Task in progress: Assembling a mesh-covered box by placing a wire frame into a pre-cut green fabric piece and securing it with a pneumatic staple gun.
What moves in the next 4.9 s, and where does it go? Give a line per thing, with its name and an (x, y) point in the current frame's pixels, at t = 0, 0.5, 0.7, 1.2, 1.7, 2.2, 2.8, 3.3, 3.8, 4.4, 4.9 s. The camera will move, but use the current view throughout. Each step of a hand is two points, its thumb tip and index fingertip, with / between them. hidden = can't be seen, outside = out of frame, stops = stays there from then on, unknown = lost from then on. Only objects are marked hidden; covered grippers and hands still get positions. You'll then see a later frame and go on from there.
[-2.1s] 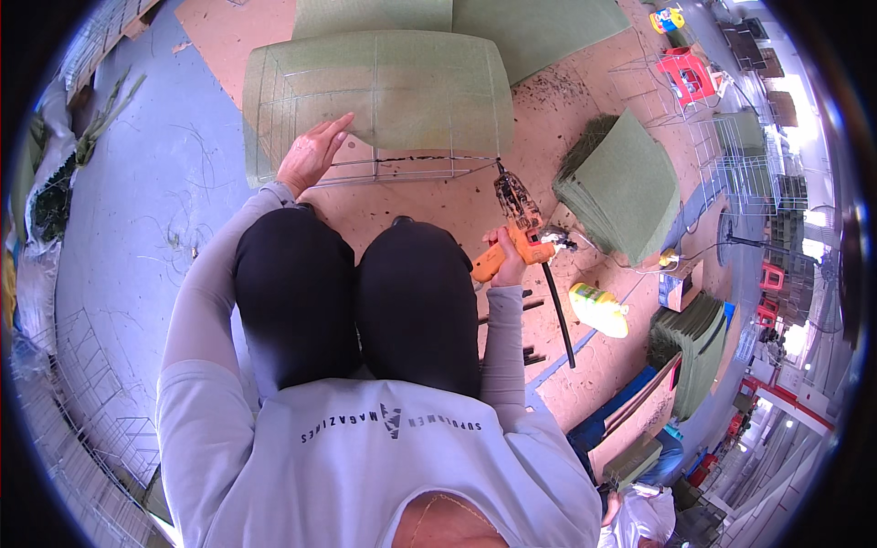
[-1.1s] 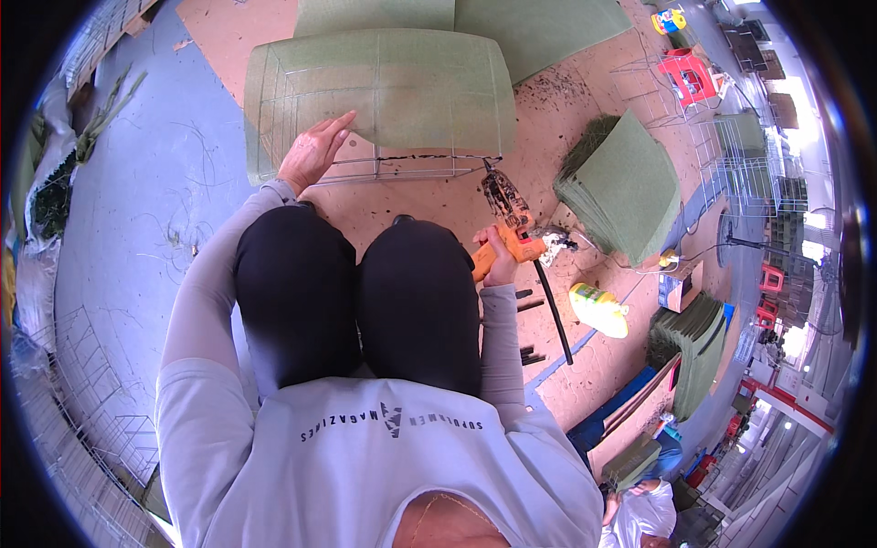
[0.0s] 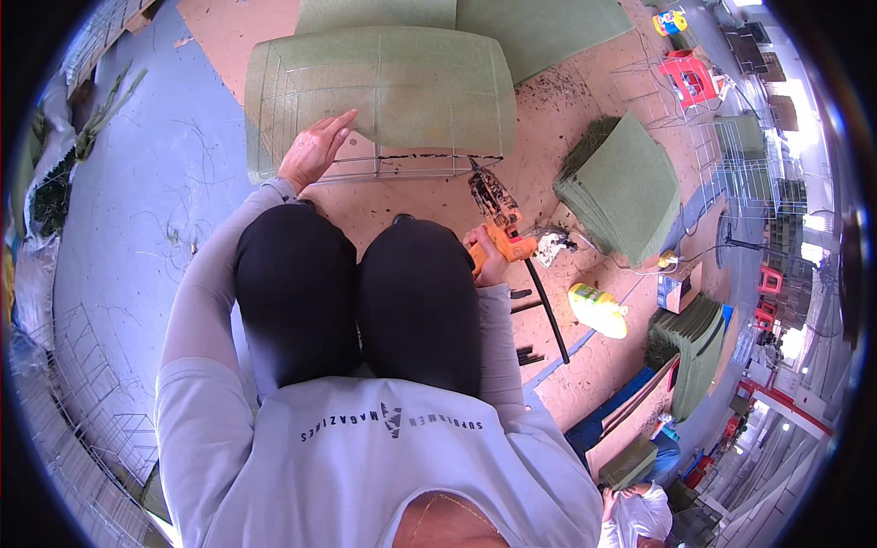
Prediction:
orange hot glue gun: (504, 222) (499, 221) (500, 222) (511, 223) (519, 229) (534, 258) (554, 172) (537, 154) (536, 168) (533, 171) (540, 181)
left hand: (346, 130)/(354, 111) (346, 130)/(353, 111) (346, 130)/(353, 111) (346, 130)/(353, 111) (345, 131)/(352, 112) (351, 152)/(364, 126) (349, 154)/(365, 129) (347, 153)/(365, 128) (349, 159)/(367, 134) stops
right hand: (479, 230)/(478, 233) (473, 230)/(472, 231) (474, 232)/(473, 232) (485, 228)/(485, 229) (503, 235)/(497, 234) (524, 257)/(515, 250) (547, 184)/(535, 169) (529, 163)/(520, 147) (528, 177)/(521, 159) (526, 180)/(519, 162) (533, 189)/(528, 168)

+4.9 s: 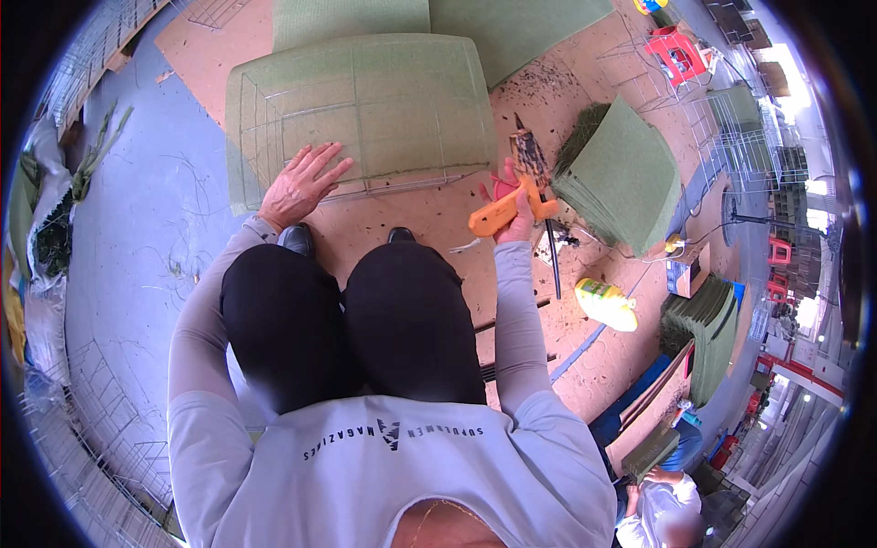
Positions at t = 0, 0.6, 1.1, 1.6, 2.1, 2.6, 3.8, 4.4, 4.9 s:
orange hot glue gun: (532, 182) (504, 229) (489, 221) (495, 222) (470, 221) (482, 224) (524, 199) (557, 161) (501, 216)
left hand: (331, 188)/(351, 159) (334, 189)/(352, 159) (333, 189)/(352, 161) (335, 189)/(352, 161) (336, 189)/(353, 162) (334, 191)/(352, 166) (221, 213)/(237, 205) (250, 206)/(246, 207) (280, 224)/(278, 206)
right hand: (524, 192)/(518, 169) (491, 243)/(483, 230) (480, 233)/(469, 222) (488, 232)/(476, 222) (458, 235)/(450, 227) (471, 243)/(463, 232) (508, 200)/(504, 180) (538, 164)/(538, 149) (479, 226)/(477, 212)

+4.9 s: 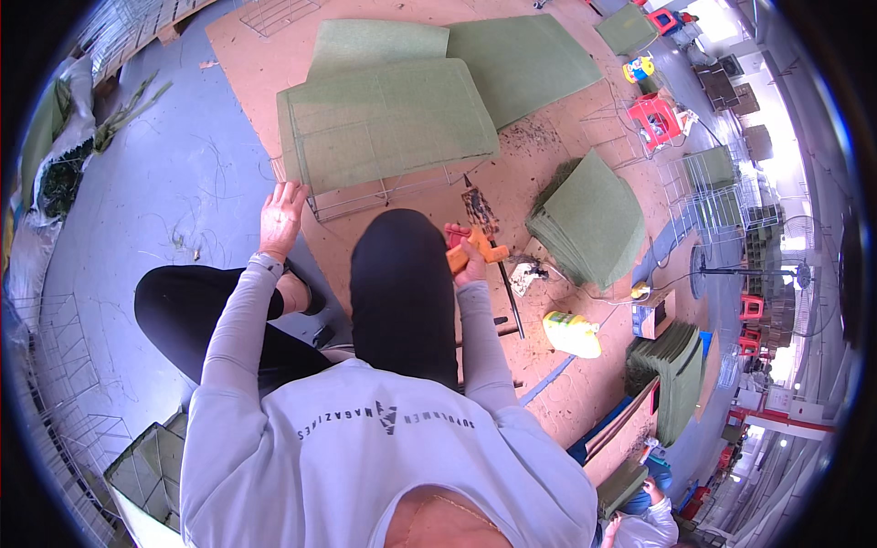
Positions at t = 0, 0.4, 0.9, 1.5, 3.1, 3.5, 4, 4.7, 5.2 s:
orange hot glue gun: (481, 233) (451, 224) (451, 227) (438, 219) (496, 201) (485, 218) (488, 200) (394, 214) (386, 225)
left hand: (301, 205)/(303, 189) (294, 212)/(297, 197) (297, 213)/(300, 198) (289, 194)/(284, 194) (296, 196)/(297, 203) (301, 200)/(302, 205) (308, 199)/(309, 201) (314, 196)/(312, 198) (311, 189)/(310, 192)
right hand: (462, 239)/(461, 229) (434, 234)/(434, 228) (436, 238)/(435, 231) (424, 228)/(422, 223) (486, 199)/(481, 197) (477, 217)/(469, 211) (472, 211)/(471, 202) (389, 241)/(385, 228) (379, 244)/(378, 236)

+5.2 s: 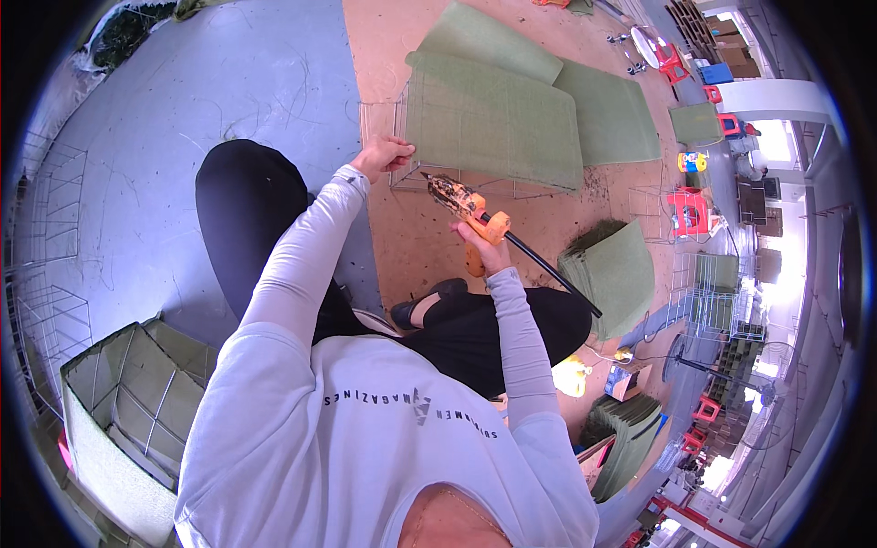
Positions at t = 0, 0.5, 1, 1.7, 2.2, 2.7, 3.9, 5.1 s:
orange hot glue gun: (474, 214) (472, 210) (469, 206) (471, 208) (471, 206) (481, 207) (505, 213) (524, 218)
left hand: (413, 149)/(410, 151) (413, 150)/(410, 150) (407, 153)/(406, 155) (415, 148)/(411, 148) (415, 147)/(413, 148) (414, 145)/(413, 146) (414, 141)/(412, 141) (419, 132)/(418, 130)
right hand: (462, 228)/(461, 221) (462, 217)/(459, 213) (460, 216)/(460, 211) (463, 213)/(460, 213) (463, 210)/(462, 211) (472, 210)/(468, 212) (498, 213)/(493, 215) (519, 215)/(512, 216)

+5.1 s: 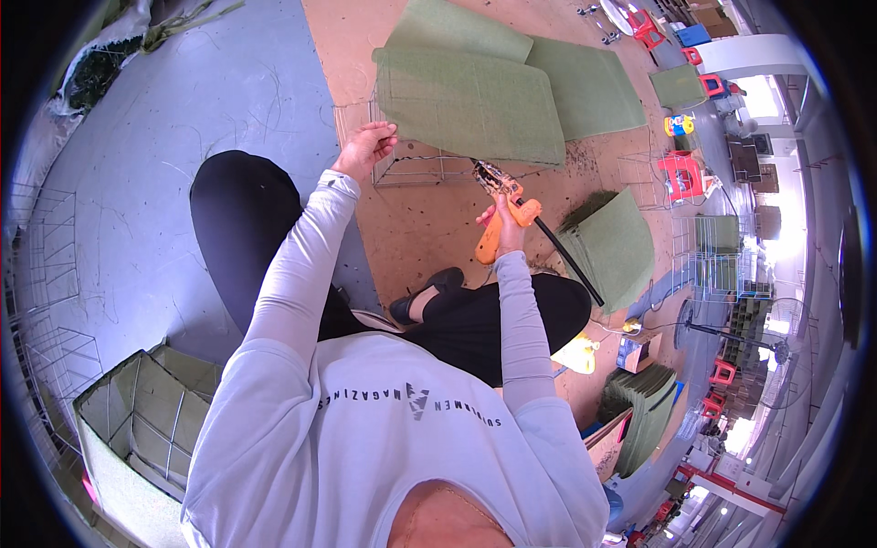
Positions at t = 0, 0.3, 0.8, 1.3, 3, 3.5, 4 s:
orange hot glue gun: (508, 199) (512, 198) (518, 201) (518, 200) (481, 197) (470, 195) (463, 195)
right hand: (503, 196)/(497, 198) (507, 196)/(500, 199) (514, 197)/(508, 201) (513, 197)/(509, 201) (472, 199)/(468, 202) (460, 199)/(457, 202) (452, 200)/(450, 203)

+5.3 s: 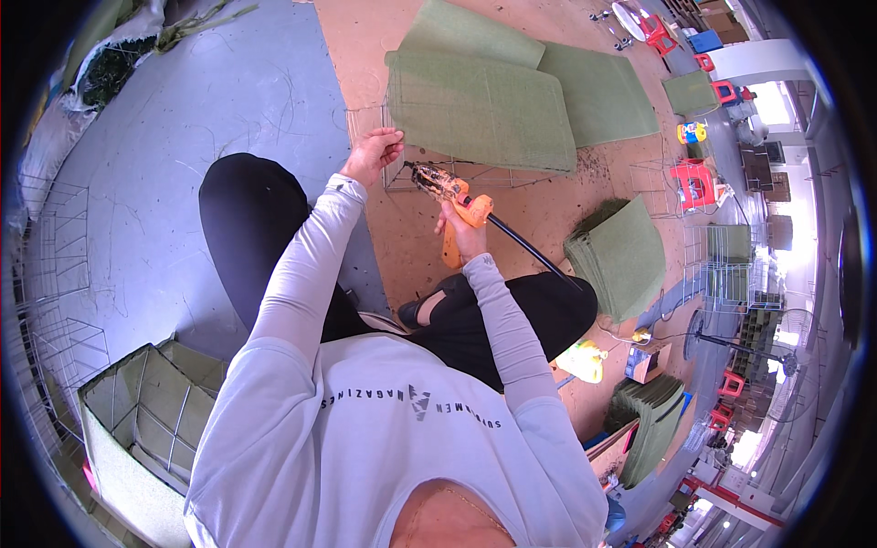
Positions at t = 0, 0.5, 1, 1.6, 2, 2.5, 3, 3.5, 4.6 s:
orange hot glue gun: (456, 199) (464, 201) (482, 202) (518, 203) (571, 161) (531, 212) (510, 213) (488, 211) (450, 210)
right hand: (447, 204)/(445, 206) (454, 205)/(452, 208) (471, 205)/(469, 209) (521, 204)/(498, 205) (588, 167)/(556, 156) (539, 214)/(521, 201) (515, 216)/(498, 206) (486, 215)/(473, 209) (450, 216)/(437, 217)

